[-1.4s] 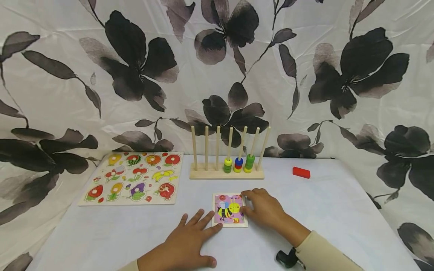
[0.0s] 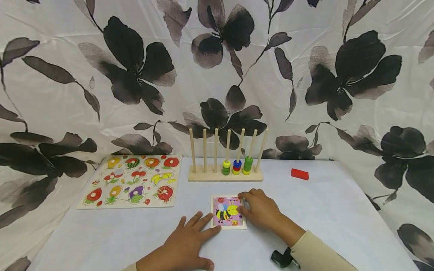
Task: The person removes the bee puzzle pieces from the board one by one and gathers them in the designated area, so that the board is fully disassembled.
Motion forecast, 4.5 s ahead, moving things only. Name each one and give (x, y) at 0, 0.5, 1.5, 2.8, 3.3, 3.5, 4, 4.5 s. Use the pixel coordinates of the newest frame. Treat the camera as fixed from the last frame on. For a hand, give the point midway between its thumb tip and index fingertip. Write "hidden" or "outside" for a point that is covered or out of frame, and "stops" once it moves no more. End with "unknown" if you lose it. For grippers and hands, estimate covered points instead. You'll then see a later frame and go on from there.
right hand: (232, 203) (232, 202) (217, 201) (210, 203) stops

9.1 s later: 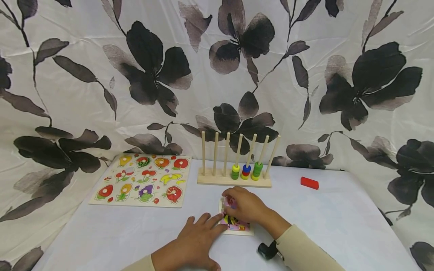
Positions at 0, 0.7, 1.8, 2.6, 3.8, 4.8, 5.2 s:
pink jigsaw corner piece with red mark: (229, 202) (230, 203) (230, 204) (232, 202) (259, 200) (289, 204) (292, 208)
right hand: (217, 201) (219, 203) (219, 204) (220, 203) (250, 200) (280, 204) (284, 209)

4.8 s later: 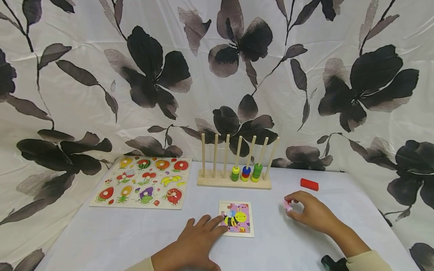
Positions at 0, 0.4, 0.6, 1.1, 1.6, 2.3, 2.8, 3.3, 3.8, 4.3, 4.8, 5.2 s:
pink jigsaw corner piece with red mark: (288, 205) (291, 210) (292, 210) stops
right hand: (279, 206) (284, 211) (284, 212) (281, 214) (281, 215) (281, 215) (265, 209) (241, 208) (227, 208) stops

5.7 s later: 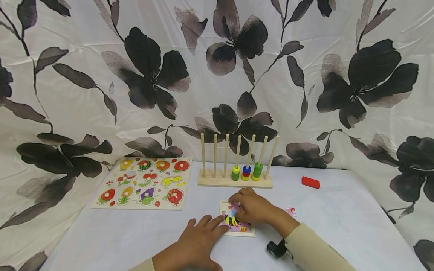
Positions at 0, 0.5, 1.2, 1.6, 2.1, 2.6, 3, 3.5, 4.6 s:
pink jigsaw edge piece with tabs: (235, 207) (236, 207) (236, 206) (235, 206) (238, 204) (249, 204) (257, 204) (257, 204) (279, 202)
right hand: (227, 207) (231, 209) (233, 206) (233, 205) (235, 203) (246, 203) (252, 203) (255, 202) (276, 201)

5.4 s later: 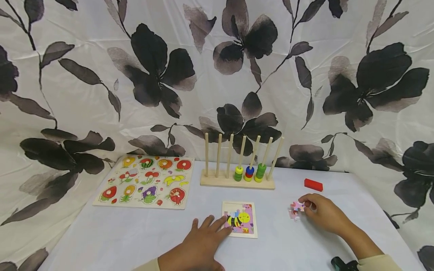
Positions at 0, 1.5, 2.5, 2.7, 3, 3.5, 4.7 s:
pink jigsaw edge piece with tabs: (298, 206) (307, 215) stops
right hand: (294, 205) (302, 212) (285, 205) (274, 206) (258, 208) (250, 208) (245, 210)

